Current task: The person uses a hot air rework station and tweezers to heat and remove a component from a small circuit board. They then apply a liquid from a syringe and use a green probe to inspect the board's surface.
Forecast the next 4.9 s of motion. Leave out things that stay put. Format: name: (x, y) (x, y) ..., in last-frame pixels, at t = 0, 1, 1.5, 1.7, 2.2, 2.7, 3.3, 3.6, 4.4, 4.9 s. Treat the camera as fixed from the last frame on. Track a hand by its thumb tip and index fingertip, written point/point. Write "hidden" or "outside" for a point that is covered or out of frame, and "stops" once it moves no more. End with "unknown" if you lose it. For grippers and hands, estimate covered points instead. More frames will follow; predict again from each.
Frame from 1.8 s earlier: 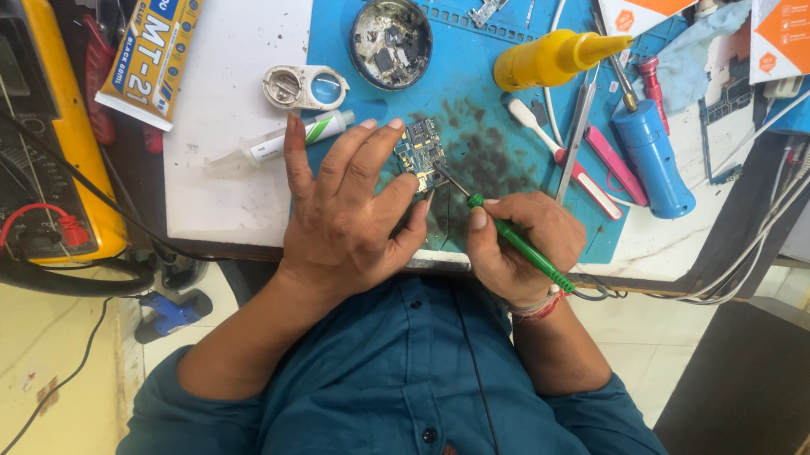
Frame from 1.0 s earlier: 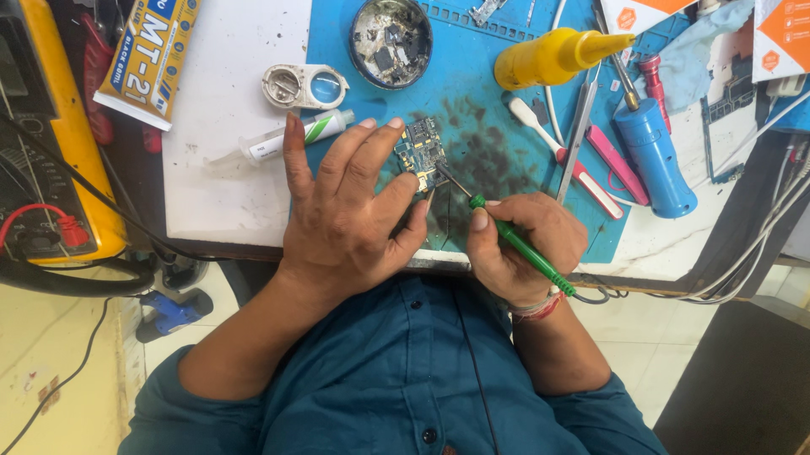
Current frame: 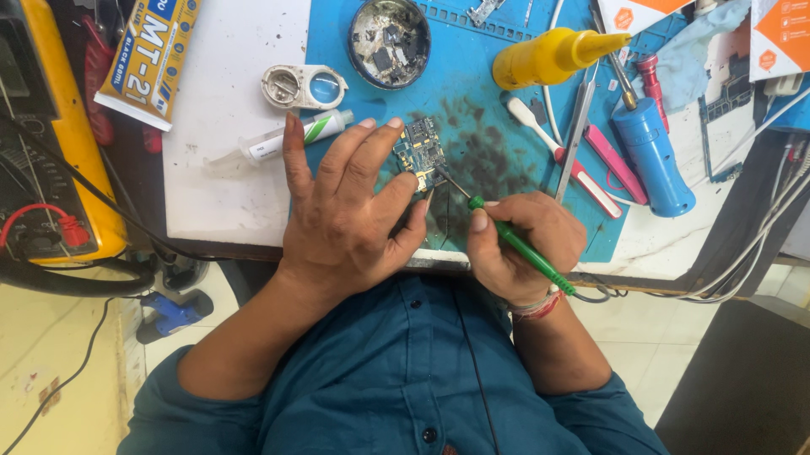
green-handled soldering probe: (506, 233) (508, 231) (504, 229) (503, 230) (501, 230) (528, 248) outside outside outside hidden
small circuit board: (420, 154) (422, 150) (420, 151) (421, 150) (420, 150) (420, 150) (448, 152) (456, 152) (442, 172) (442, 172)
left hand: (424, 203)/(404, 187) (418, 202)/(404, 184) (418, 203)/(406, 184) (418, 203)/(406, 183) (418, 202)/(406, 183) (415, 199)/(404, 178) (425, 199)/(418, 173) (431, 198)/(423, 173) outside/(125, 185) outside
right hand: (482, 205)/(498, 207) (482, 203)/(496, 205) (477, 202)/(492, 206) (476, 202)/(491, 205) (475, 203)/(490, 206) (501, 217)/(515, 219) outside outside outside (724, 201)/(738, 195)

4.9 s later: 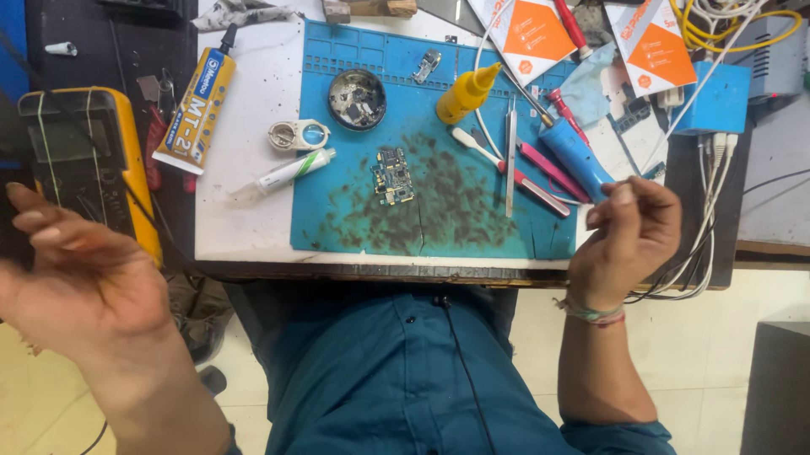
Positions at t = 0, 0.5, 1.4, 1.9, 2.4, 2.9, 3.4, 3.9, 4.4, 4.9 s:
metal tweezers: (511, 157) (517, 155) (576, 203) (522, 235) (472, 241) stops
black and yellow hot air gun: hidden hidden (211, 288) (242, 196) (317, 95) (310, 106) (310, 105) stops
left hand: outside/(31, 214) outside/(9, 262) (263, 234)/(252, 242) (339, 167)/(316, 194) (366, 64)/(349, 96) (367, 75)/(353, 107) (366, 78)/(353, 109) stops
right hand: (626, 189)/(635, 182) (525, 204)/(536, 192) (583, 202)/(587, 199) (494, 218)/(502, 210) (446, 224)/(454, 207) (441, 225)/(447, 210) stops

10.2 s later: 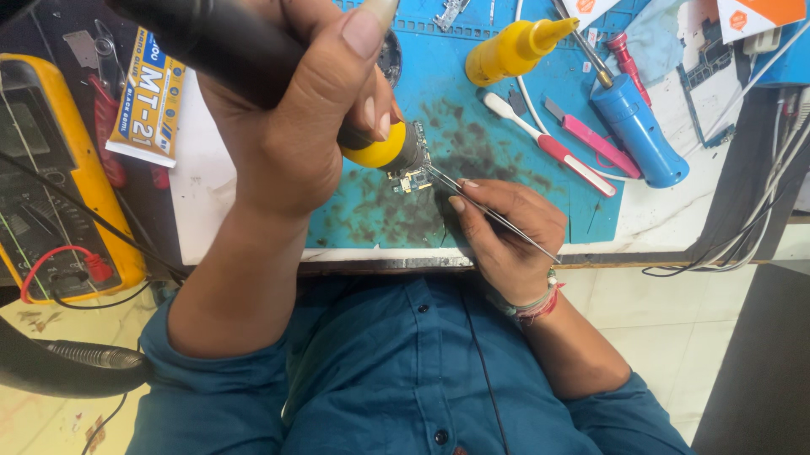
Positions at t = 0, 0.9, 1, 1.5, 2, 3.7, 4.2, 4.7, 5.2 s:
metal tweezers: hidden (521, 201) (531, 192) (535, 188) (527, 194) (563, 132) stops
black and yellow hot air gun: (286, 76) (216, 116) (184, 195) outside hidden hidden hidden hidden hidden
left hand: (363, 21)/(349, 83) (242, 56)/(253, 93) (179, 148)/(192, 170) outside outside (367, 207)/(353, 194) (390, 217)/(369, 158) (399, 212)/(388, 155) (400, 211)/(386, 181)

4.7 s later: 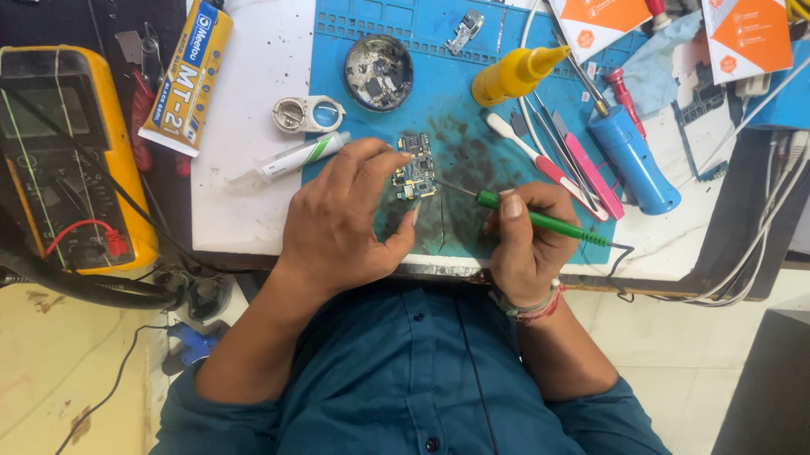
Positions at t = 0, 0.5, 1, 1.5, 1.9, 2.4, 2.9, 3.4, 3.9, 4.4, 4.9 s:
green-handled soldering probe: (526, 215) (517, 207) (515, 208) (521, 210) (521, 214) (509, 229) (501, 227) stops
small circuit board: (415, 166) (415, 165) (414, 166) (413, 165) (413, 168) (413, 185) stops
left hand: (408, 213)/(403, 158) (410, 213)/(398, 183) (409, 212)/(397, 189) (410, 211)/(398, 169) (409, 211)/(404, 143) stops
right hand: (514, 197)/(510, 201) (496, 187)/(499, 192) (495, 187)/(498, 192) (502, 190)/(503, 194) (505, 198)/(506, 188) (484, 205)/(494, 207) (475, 204)/(487, 207) stops

